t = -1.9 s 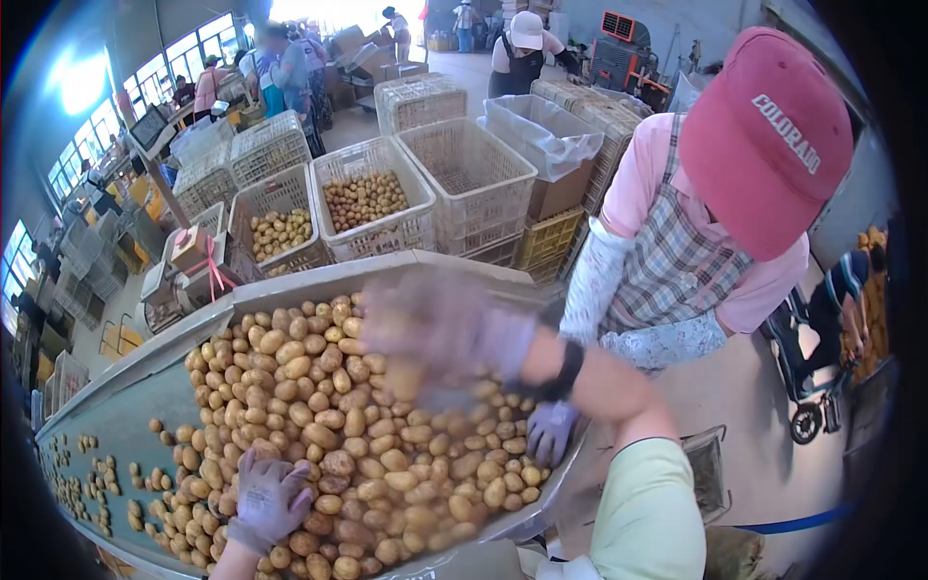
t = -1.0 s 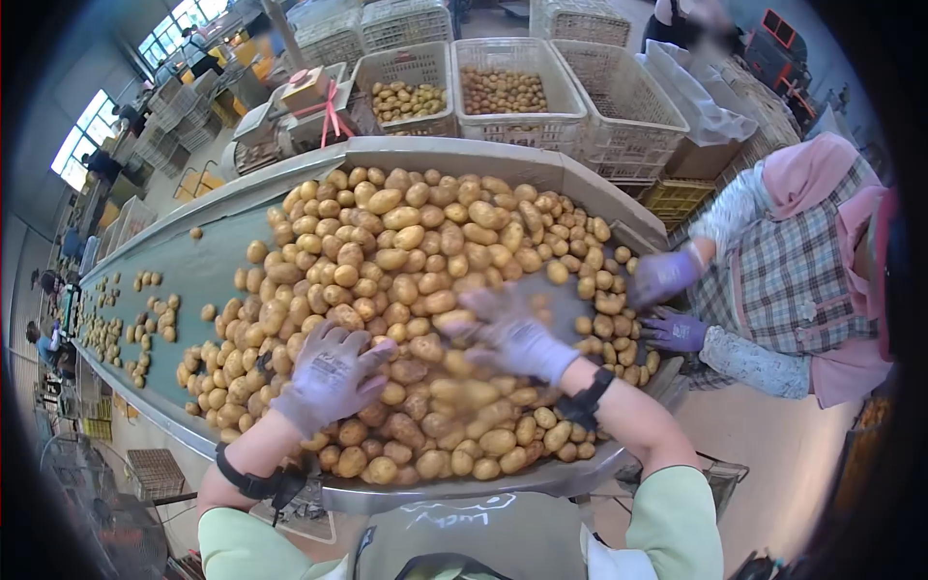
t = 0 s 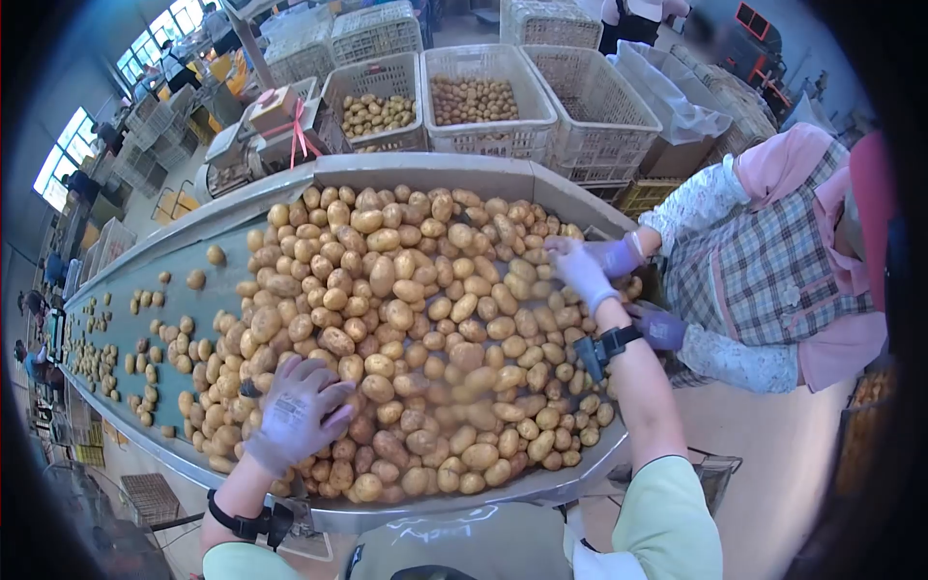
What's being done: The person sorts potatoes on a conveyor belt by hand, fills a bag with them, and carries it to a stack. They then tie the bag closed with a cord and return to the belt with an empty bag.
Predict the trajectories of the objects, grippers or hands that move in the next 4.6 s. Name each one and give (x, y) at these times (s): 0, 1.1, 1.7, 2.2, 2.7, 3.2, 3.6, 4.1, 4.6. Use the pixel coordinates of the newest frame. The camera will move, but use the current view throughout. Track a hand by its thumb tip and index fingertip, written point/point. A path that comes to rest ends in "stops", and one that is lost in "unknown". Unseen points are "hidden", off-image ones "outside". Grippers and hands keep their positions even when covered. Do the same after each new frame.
left hand: (353, 412)/(350, 390) (362, 411)/(356, 390) (366, 413)/(357, 393) (332, 410)/(330, 390) (308, 423)/(306, 403) (313, 420)/(312, 406) (320, 413)/(311, 404) stops
right hand: (547, 251)/(544, 242) (507, 308)/(497, 256) (499, 298)/(501, 252) (463, 335)/(454, 301) (496, 342)/(486, 316) (530, 397)/(529, 378) (506, 305)/(499, 285) (510, 273)/(507, 248) (541, 258)/(516, 248)

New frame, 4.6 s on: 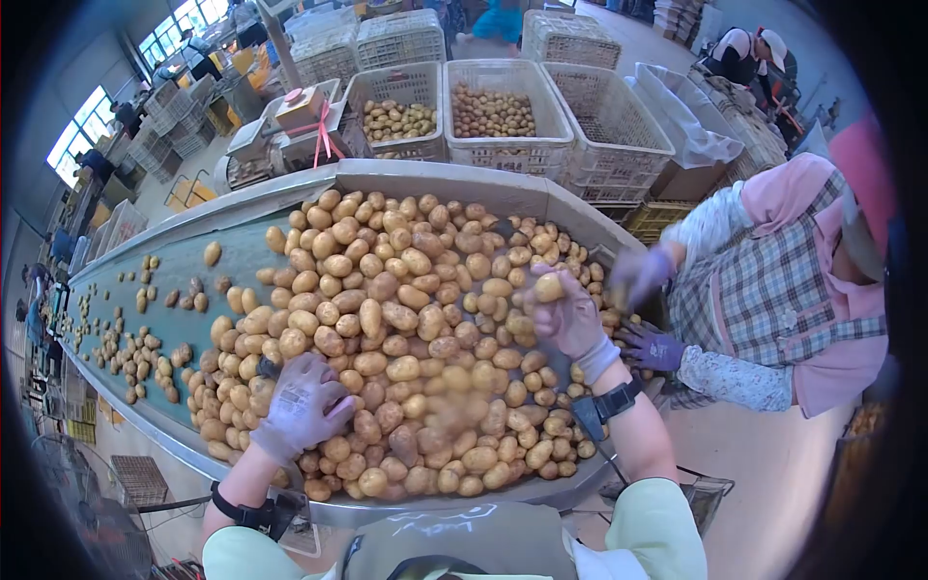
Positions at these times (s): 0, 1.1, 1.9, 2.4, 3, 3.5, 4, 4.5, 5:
left hand: (353, 406)/(340, 399) (341, 411)/(335, 400) (353, 368)/(361, 338) (360, 405)/(371, 375) (359, 381)/(367, 347) (317, 425)/(333, 395) (291, 443)/(302, 401) (297, 440)/(311, 398) (290, 440)/(304, 398)
right hand: (561, 278)/(539, 267) (470, 415)/(458, 385) (420, 344)/(429, 317) (411, 313)/(416, 280) (705, 70)/(705, 65) (515, 374)/(511, 354) (548, 457)/(544, 425) (507, 422)/(503, 391) (522, 375)/(533, 348)

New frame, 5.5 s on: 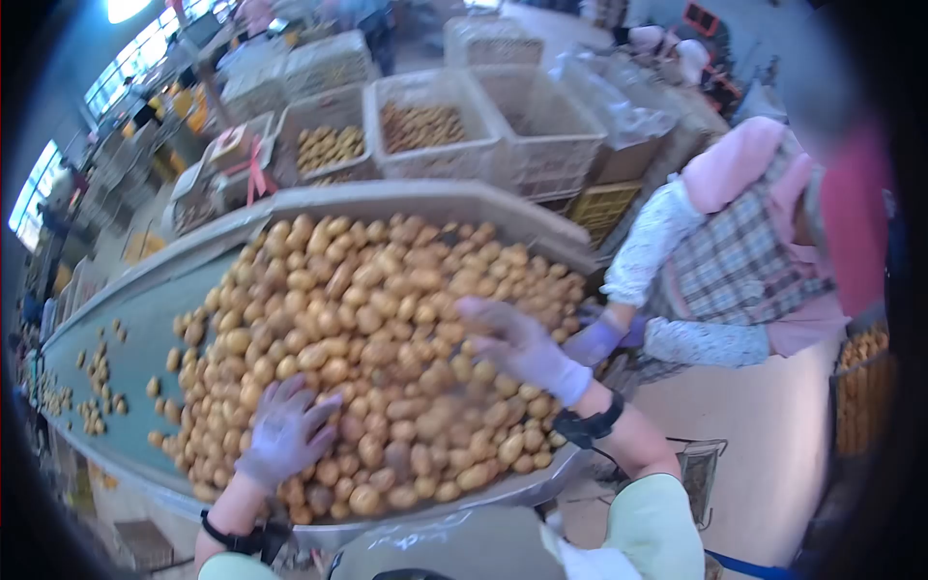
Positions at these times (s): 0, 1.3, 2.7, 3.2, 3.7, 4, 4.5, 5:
yellow potato: hidden hidden hidden (444, 282) (570, 67) hidden hidden hidden
left hand: (331, 432)/(338, 401) (312, 454)/(319, 411) (299, 455)/(308, 418) (299, 452)/(302, 418) (300, 457)/(302, 425) (302, 458)/(302, 427) (295, 457)/(298, 424) (294, 455)/(294, 425)
right hand: (472, 344)/(464, 303) (509, 445)/(491, 415) (427, 376)/(422, 347) (435, 302)/(433, 267) (575, 142)/(564, 114) (469, 331)/(462, 307) (394, 366)/(377, 345) (452, 280)/(438, 238)

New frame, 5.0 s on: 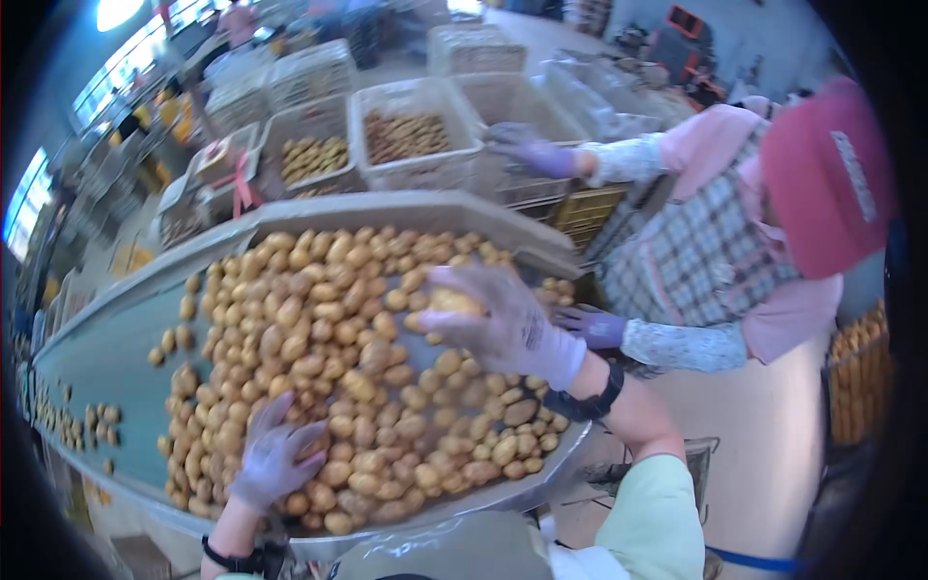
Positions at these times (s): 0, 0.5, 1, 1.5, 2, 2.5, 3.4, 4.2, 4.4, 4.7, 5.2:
yellow potato: hidden hidden hidden hidden hidden hidden (401, 285) (383, 319) (367, 338) (353, 358) (537, 66)
left hand: (322, 456)/(322, 428) (319, 460)/(318, 433) (307, 465)/(305, 436) (307, 463)/(300, 434) (299, 470)/(294, 441) (283, 478)/(276, 451) (287, 465)/(281, 448) (332, 375)/(338, 329) (361, 346)/(382, 306) (334, 352)/(366, 336) (247, 412)/(264, 389)
right hand: (467, 296)/(455, 261) (456, 378)/(441, 353) (437, 355)/(421, 342) (444, 291)/(438, 259) (424, 434)/(416, 420) (428, 405)/(409, 374) (397, 303)/(384, 271) (395, 314)/(370, 289) (374, 337)/(351, 320) (369, 358)/(320, 333) (558, 120)/(550, 106)

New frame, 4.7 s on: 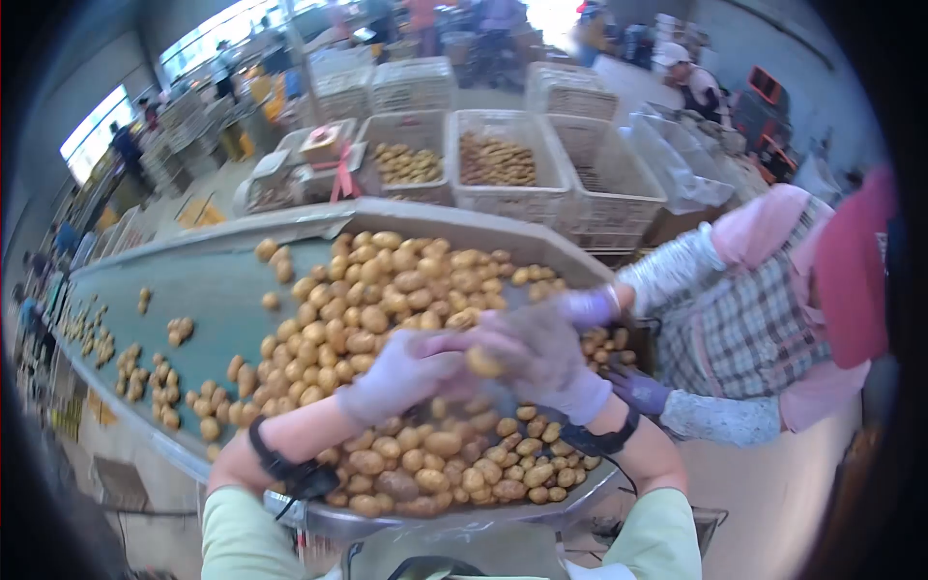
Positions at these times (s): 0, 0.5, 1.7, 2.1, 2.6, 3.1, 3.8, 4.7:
yellow potato: (487, 360) (640, 160) hidden hidden hidden hidden hidden hidden
left hand: (462, 353)/(482, 347) (362, 386)/(378, 371) (353, 438)/(358, 424) (357, 444)/(363, 428) (360, 446)/(365, 433) (354, 450)/(359, 435) (332, 468)/(342, 431) unknown
right hand: (493, 362)/(472, 338) (647, 208)/(643, 194) (470, 412)/(465, 381) (478, 376)/(485, 353) (475, 355)/(455, 333) (510, 376)/(507, 340) (544, 435)/(542, 416) unknown

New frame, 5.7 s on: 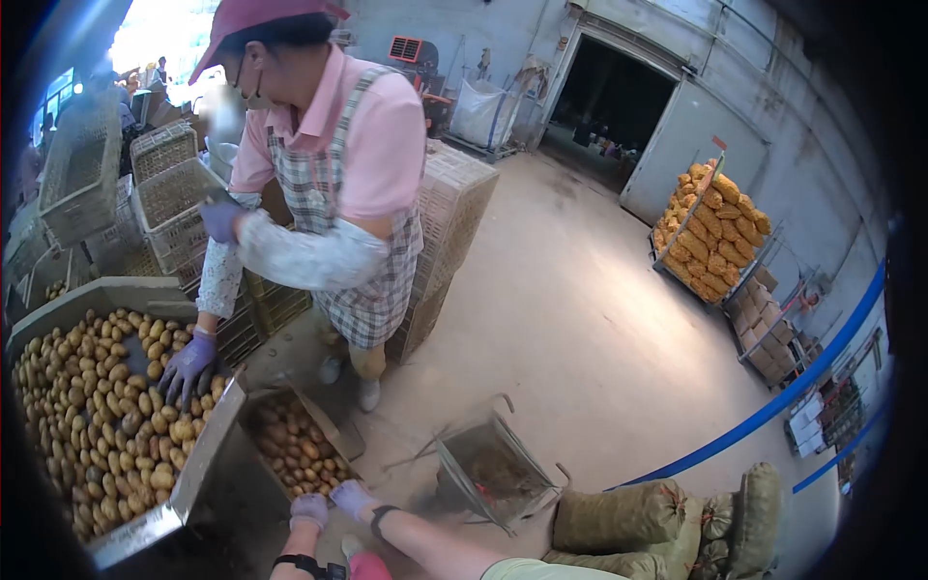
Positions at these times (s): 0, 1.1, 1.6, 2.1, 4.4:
green woven sack of potatoes: (297, 444) outside outside outside outside
metal wire sack stand: (307, 439) outside outside outside outside
left hand: (326, 505)/(319, 505) outside outside outside outside
right hand: (339, 501)/(339, 499) outside outside (484, 543)/(487, 547) outside

